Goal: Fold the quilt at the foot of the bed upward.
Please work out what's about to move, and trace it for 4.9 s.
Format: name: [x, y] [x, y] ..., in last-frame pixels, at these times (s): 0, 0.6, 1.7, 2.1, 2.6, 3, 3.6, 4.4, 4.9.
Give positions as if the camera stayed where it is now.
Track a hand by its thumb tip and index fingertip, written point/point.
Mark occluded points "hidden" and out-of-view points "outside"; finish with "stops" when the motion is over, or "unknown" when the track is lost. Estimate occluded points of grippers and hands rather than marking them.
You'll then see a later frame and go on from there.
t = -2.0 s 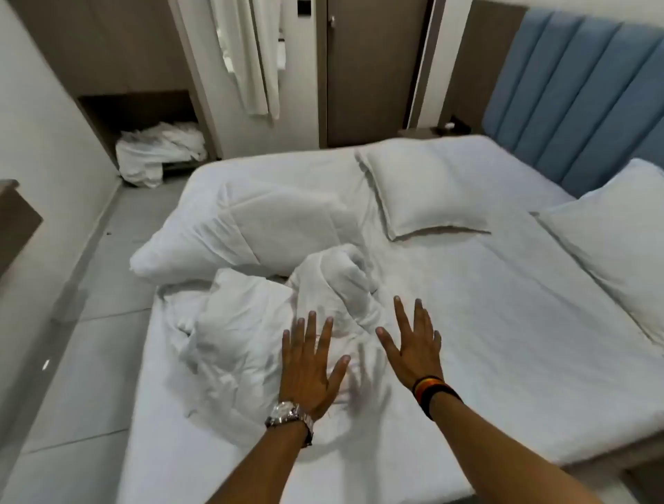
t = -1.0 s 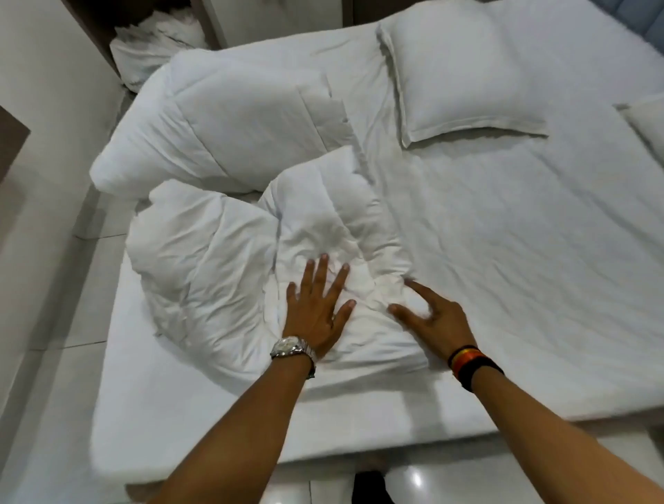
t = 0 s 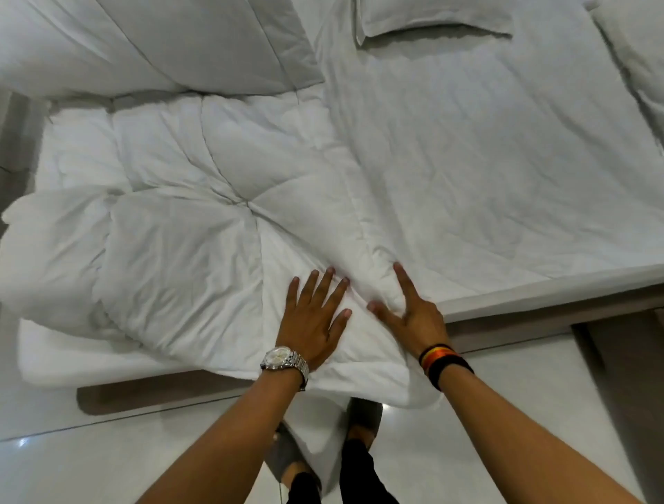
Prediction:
white quilt: [202, 177] [185, 170] [51, 166] [122, 249] [114, 238] [167, 233] [177, 222] [155, 276] [120, 231]
left hand: [344, 309]/[342, 278] [282, 308]/[273, 271] [10, 309]/outside [27, 434]/outside [67, 376]/[45, 347] [199, 305]/[186, 278] [301, 283]/[292, 254] [96, 445]/[82, 406] [32, 315]/[19, 289]
right hand: [370, 300]/[400, 259] [316, 294]/[335, 247] [29, 303]/[54, 255] [101, 428]/[121, 368] [138, 350]/[155, 304] [246, 301]/[257, 268] [319, 274]/[342, 237] [158, 392]/[177, 343] [60, 294]/[68, 259]

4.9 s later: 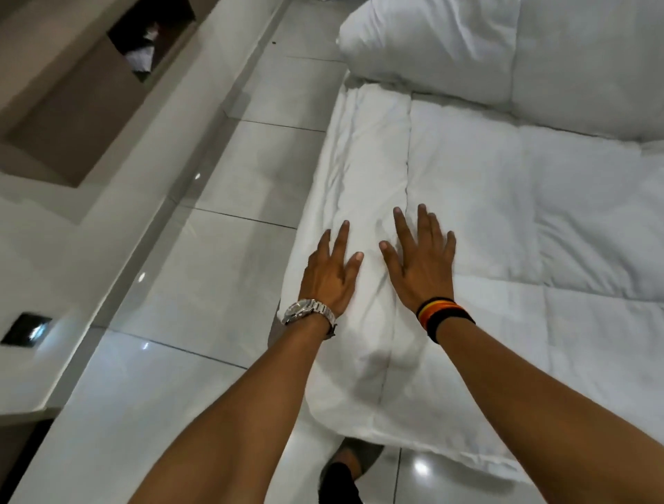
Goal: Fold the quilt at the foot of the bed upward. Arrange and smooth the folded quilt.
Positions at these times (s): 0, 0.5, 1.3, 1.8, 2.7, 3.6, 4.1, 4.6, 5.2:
white quilt: [498, 203] [464, 153] [477, 58] [492, 23] outside outside outside outside outside
left hand: [359, 252]/[345, 222] [328, 231]/[332, 208] [367, 74]/[381, 48] outside outside outside outside outside outside
right hand: [388, 242]/[404, 210] [381, 203]/[401, 180] [426, 71]/[469, 61] outside outside outside outside outside outside

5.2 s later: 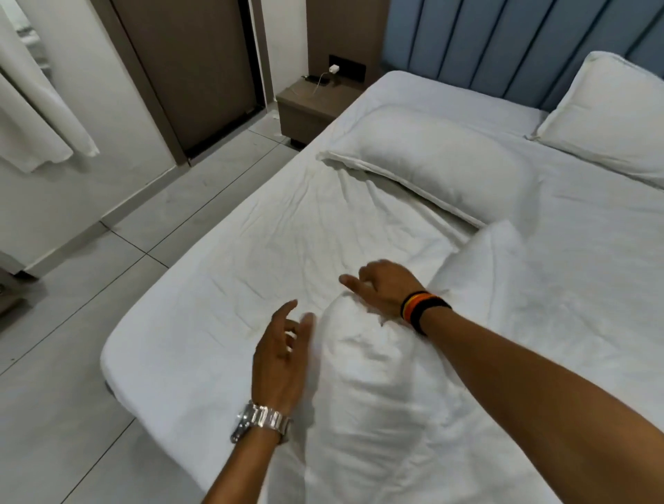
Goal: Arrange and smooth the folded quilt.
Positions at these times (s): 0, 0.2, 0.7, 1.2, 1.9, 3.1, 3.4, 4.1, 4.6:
white quilt: [467, 405] [456, 406] [434, 388] [454, 402] [459, 439] [359, 425] [352, 397] [296, 284] [285, 328]
left hand: [314, 318]/[296, 301] [303, 321]/[304, 326] [345, 330]/[342, 334] [303, 334]/[247, 307] [291, 352]/[250, 327] [212, 265]/[176, 220] [187, 232]/[179, 210] [243, 166]/[252, 167] [228, 219]/[258, 215]
right hand: [343, 272]/[374, 292] [360, 254]/[377, 274] [372, 242]/[397, 277] [346, 217]/[354, 222] [384, 381]/[405, 356] [253, 383]/[303, 373] [230, 364]/[293, 368] [233, 257]/[280, 268] [177, 296]/[220, 326]

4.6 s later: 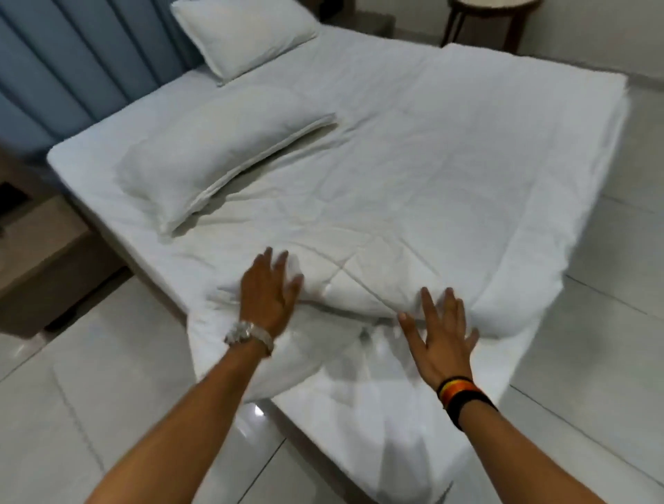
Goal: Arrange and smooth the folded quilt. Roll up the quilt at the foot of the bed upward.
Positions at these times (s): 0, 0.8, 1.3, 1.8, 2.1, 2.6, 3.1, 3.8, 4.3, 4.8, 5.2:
white quilt: [446, 208] [437, 209] [410, 176] [413, 183] [417, 185] [422, 256] [360, 335] [345, 307] [334, 303] [333, 315] [312, 354]
left hand: [301, 275]/[286, 261] [372, 211]/[379, 196] [373, 198]/[361, 157] [369, 177]/[363, 152] [375, 187]/[370, 161] [390, 318]/[402, 301] [274, 407]/[288, 370] [244, 328]/[224, 302] [205, 313]/[193, 304] [181, 328]/[160, 321] [184, 351]/[166, 349]
right hand: [405, 317]/[425, 289] [461, 242]/[501, 224] [424, 162]/[446, 168] [415, 220]/[462, 210] [405, 237]/[419, 244] outside outside [318, 408]/[361, 395] [394, 461]/outside outside outside

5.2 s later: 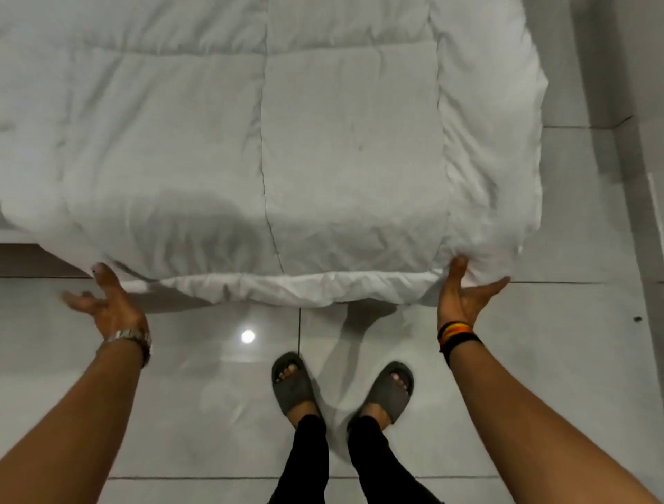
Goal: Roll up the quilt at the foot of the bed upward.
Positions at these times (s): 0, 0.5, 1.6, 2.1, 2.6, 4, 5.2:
white quilt: [285, 125] [269, 124] outside outside outside outside outside
left hand: [91, 264]/[62, 294] [152, 280]/[88, 285] outside outside outside outside outside
right hand: [461, 251]/[505, 276] [422, 278]/[489, 274] outside outside [424, 59]/[467, 25] outside outside

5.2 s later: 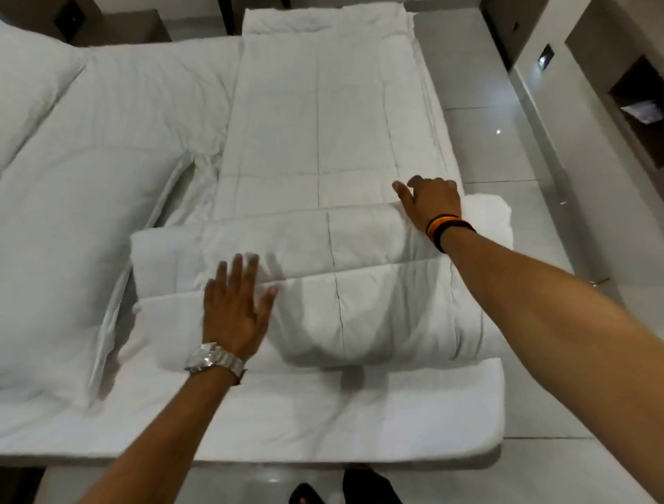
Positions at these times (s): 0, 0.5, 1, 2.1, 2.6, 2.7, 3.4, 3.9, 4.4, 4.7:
white quilt: [327, 208] [325, 216] [312, 232] [312, 379] [314, 320] [318, 286] [331, 227] [321, 231] [326, 233] [328, 238]
left hand: [268, 289]/[250, 258] [262, 324]/[242, 299] [236, 296]/[222, 276] [174, 460]/[173, 477] [152, 336]/[163, 315] [217, 350]/[199, 313] [260, 295]/[244, 268] [260, 316]/[233, 284] [267, 288]/[243, 264] [254, 301]/[244, 283]
right hand: [395, 184]/[415, 192] [394, 313]/[416, 284] [387, 281]/[411, 261] [447, 485]/[466, 485] [432, 285]/[452, 323] [437, 243]/[451, 278] [421, 261]/[433, 237] [397, 305]/[434, 267] [394, 280]/[417, 249] [412, 296]/[426, 274]

